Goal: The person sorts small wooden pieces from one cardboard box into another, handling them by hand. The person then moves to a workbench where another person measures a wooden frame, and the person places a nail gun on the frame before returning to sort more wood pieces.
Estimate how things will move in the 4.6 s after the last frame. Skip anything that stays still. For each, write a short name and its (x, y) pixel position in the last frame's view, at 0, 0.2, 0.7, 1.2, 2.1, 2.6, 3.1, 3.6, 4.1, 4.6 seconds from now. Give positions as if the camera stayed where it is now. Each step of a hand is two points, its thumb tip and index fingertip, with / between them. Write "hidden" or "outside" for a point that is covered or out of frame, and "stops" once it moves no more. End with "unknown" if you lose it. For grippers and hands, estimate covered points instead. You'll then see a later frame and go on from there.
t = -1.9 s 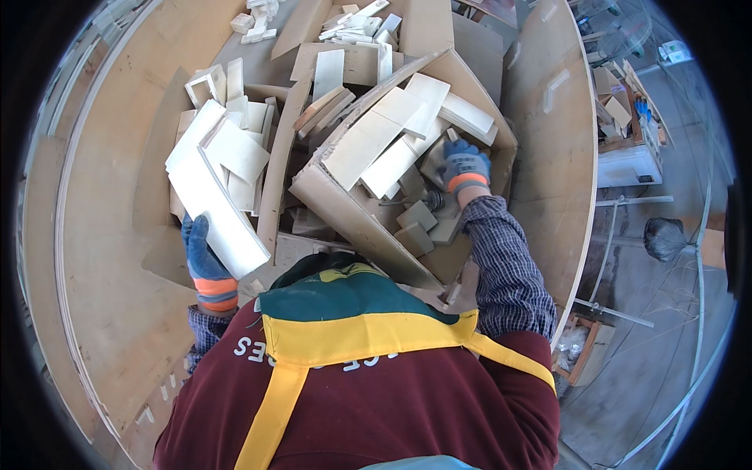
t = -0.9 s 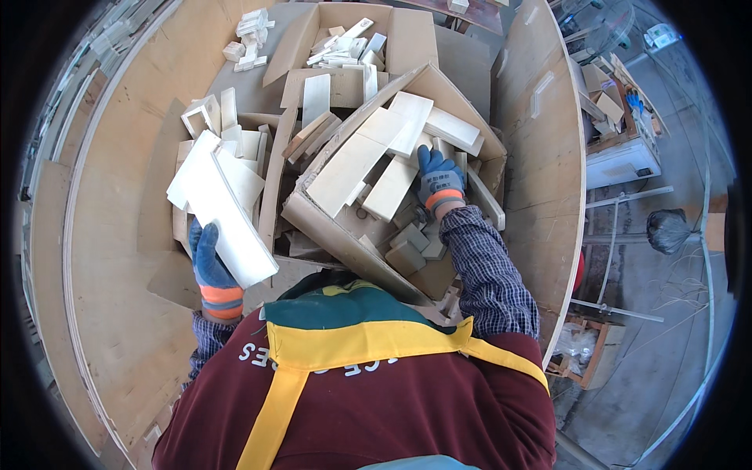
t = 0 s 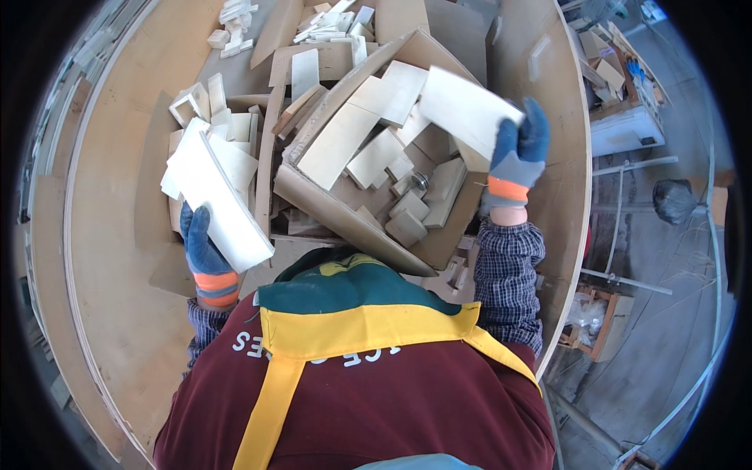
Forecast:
open cardboard box of wood offcuts: (394, 159) (394, 159) (394, 159) (394, 159) (394, 159) (394, 159) (401, 162) (256, 180) (199, 176) (189, 195)
stack of long white boards: (223, 202) (224, 194) (226, 195) (179, 205) (394, 114) (206, 195) stops
wide speckled pale board: (468, 108) (403, 106) (157, 170) stops
thin metal tool with pale handle: hidden hidden (397, 176) (352, 123) hidden hidden hidden hidden hidden hidden
left hand: (201, 210)/(203, 183) (208, 204)/(208, 176) (207, 212)/(207, 183) (151, 235)/(148, 213) (341, 151)/(326, 111) (372, 135)/(364, 95) (338, 119)/(332, 115) (156, 177)/(145, 146) (136, 236)/(132, 225) (130, 251)/(123, 245)
right hand: (504, 125)/(520, 104) (437, 159)/(433, 143) (419, 174)/(416, 160) (378, 129)/(376, 101) (446, 175)/(450, 149) (484, 171)/(507, 156) (476, 175)/(486, 154) (413, 144)/(436, 99) (328, 202)/(334, 182) (352, 168)/(374, 142)

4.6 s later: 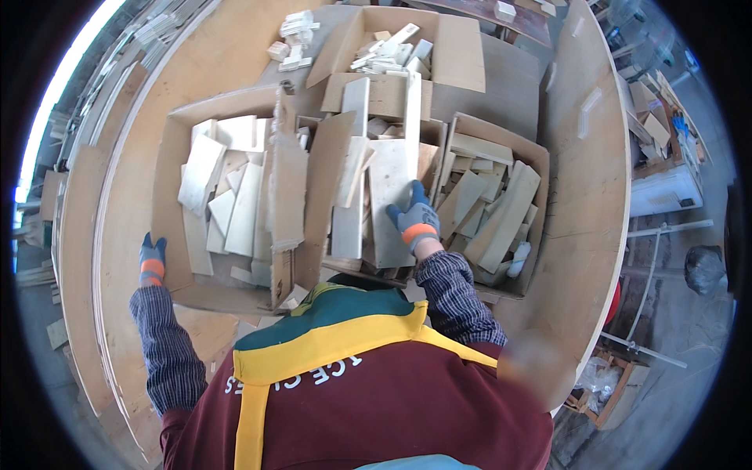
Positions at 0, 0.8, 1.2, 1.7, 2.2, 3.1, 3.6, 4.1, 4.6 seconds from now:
open cardboard box of wood offcuts: (229, 200) (215, 200) (212, 200) (214, 200) (212, 203) (206, 208) (206, 209) (207, 213) (214, 206)
left hand: (160, 239)/(155, 231) (152, 243)/(147, 238) (151, 240)/(145, 235) (155, 241)/(148, 235) (151, 242)/(144, 236) (149, 250)/(141, 244) (149, 249)/(141, 243) (150, 248)/(142, 243) (153, 245)/(147, 240)
right hand: (392, 208)/(417, 184) (466, 226)/(504, 212) (490, 203)/(500, 196) (496, 197)/(521, 192) (478, 198)/(488, 191) (494, 176)/(506, 164) (471, 146)/(482, 141) (471, 144)/(480, 142) (448, 171)/(479, 155)

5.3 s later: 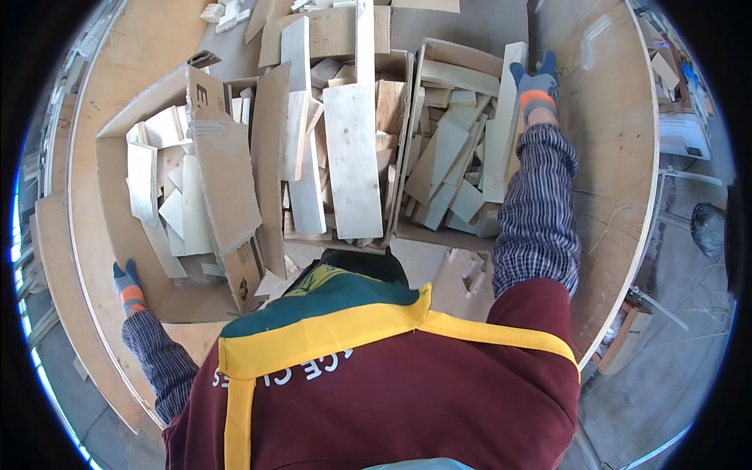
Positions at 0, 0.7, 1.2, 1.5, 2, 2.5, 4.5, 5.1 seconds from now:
open cardboard box of wood offcuts: (179, 197) (180, 189) (180, 179) (178, 180) (179, 182) (181, 184) stops
bunch of narrow pale planks: (449, 164) (438, 139) (443, 152) (415, 143) (323, 117) (325, 134) stops
long narrow wooden strip: (505, 121) (488, 110) (488, 110) (488, 110) (488, 110) (488, 110) (488, 110) (496, 100)
small square wooden block: hidden hidden (469, 208) (469, 208) (469, 208) (461, 187) (440, 202) (427, 206)
left hand: (129, 260)/(122, 257) (129, 253)/(122, 249) (127, 247)/(121, 243) (126, 245)/(120, 241) (128, 247)/(120, 244) (128, 249)/(122, 245) stops
right hand: (508, 71)/(535, 58) (418, 158)/(459, 155) (422, 167)/(464, 164) (389, 171)/(440, 159) (320, 169)/(347, 131) (451, 184)/(455, 167) (452, 191)/(455, 179) (469, 147)/(497, 129)

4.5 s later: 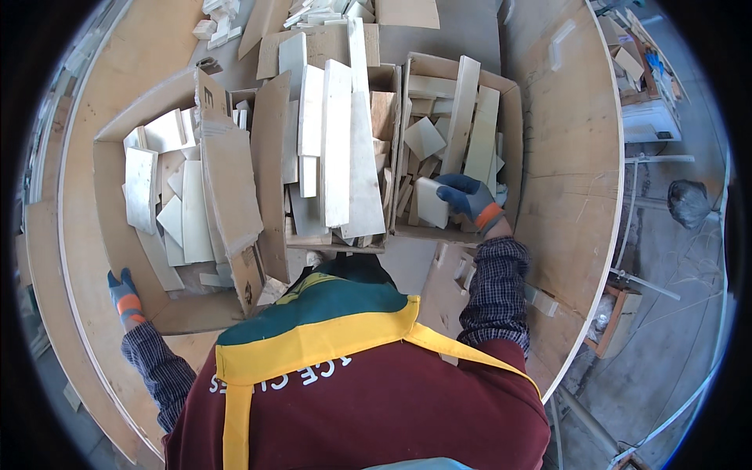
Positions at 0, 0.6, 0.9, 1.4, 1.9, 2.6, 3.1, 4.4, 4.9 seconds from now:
long narrow wooden strip: (461, 117) (474, 107) (477, 109) (472, 115) (438, 122) (407, 129) stops
yellowish wooden plank: (482, 135) (482, 135) (489, 126) (482, 128) (446, 135) (424, 150) stops
right hand: (442, 190)/(443, 179) (452, 151)/(477, 133) (460, 155)/(494, 147) (442, 150)/(483, 149) (410, 180)/(451, 157) (456, 147)/(479, 150) (471, 157)/(491, 160) (467, 193)/(471, 190) (488, 175)/(494, 156)

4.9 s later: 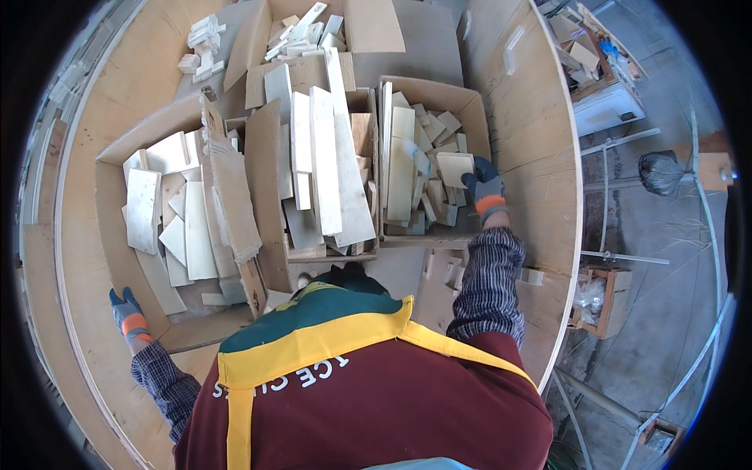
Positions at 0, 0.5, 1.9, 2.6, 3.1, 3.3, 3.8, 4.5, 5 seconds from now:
open cardboard box of wood offcuts: (179, 223) (187, 213) (166, 239) (163, 245) (162, 247) (163, 244) (167, 245) (173, 253) (175, 251)
short pale wooden block: (456, 169) (441, 161) hidden hidden hidden hidden hidden hidden hidden
left hand: (124, 287)/(112, 287) (128, 277)/(119, 278) (118, 297)/(109, 301) (118, 304)/(107, 309) (118, 305)/(108, 309) (119, 304)/(109, 307) (122, 306)/(111, 310) (129, 312)/(118, 316) (131, 312)/(122, 315)
right hand: (461, 177)/(465, 160) (449, 180)/(464, 157) (405, 142)/(429, 120) (413, 129)/(433, 125) (388, 106)/(426, 110) (390, 114)/(427, 107) (392, 123)/(419, 112) (428, 188)/(428, 176) (395, 209)/(411, 185)

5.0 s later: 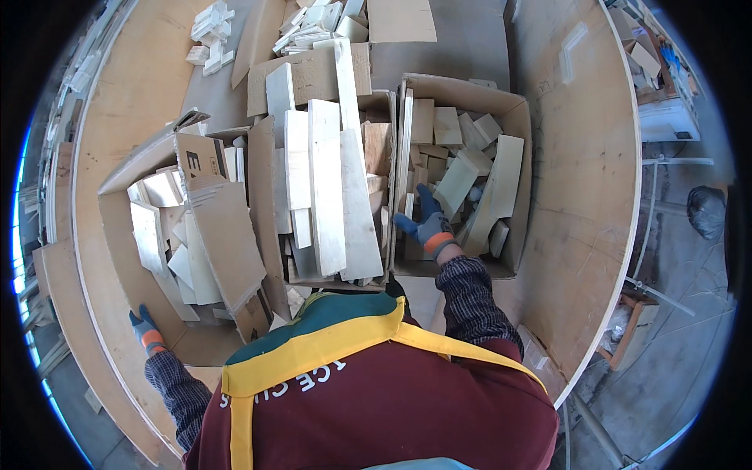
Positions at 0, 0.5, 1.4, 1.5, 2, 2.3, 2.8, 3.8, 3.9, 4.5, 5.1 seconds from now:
open cardboard box of wood offcuts: (182, 244) (184, 246) (201, 243) (198, 248) (197, 273) (184, 293) (181, 276) (159, 298) (156, 297) (195, 418) (252, 422)
left hand: (141, 304)/(134, 305) (140, 304)/(133, 306) (146, 293)/(142, 288) (140, 285)/(139, 274) (143, 285)/(142, 268) (134, 283)/(134, 262) (137, 284)/(132, 260) (133, 313)/(126, 292) (129, 310)/(122, 289) (129, 332)/(121, 327) (251, 396)/(270, 396)
right hand: (397, 218)/(420, 189) (418, 215)/(428, 195) (327, 241)/(332, 194) (274, 251)/(282, 195) (282, 270)/(277, 230) (262, 335)/(270, 302) (261, 298)/(266, 258) (238, 336)/(232, 302) (241, 344)/(235, 313) (244, 451)/outside (232, 441)/(250, 456)

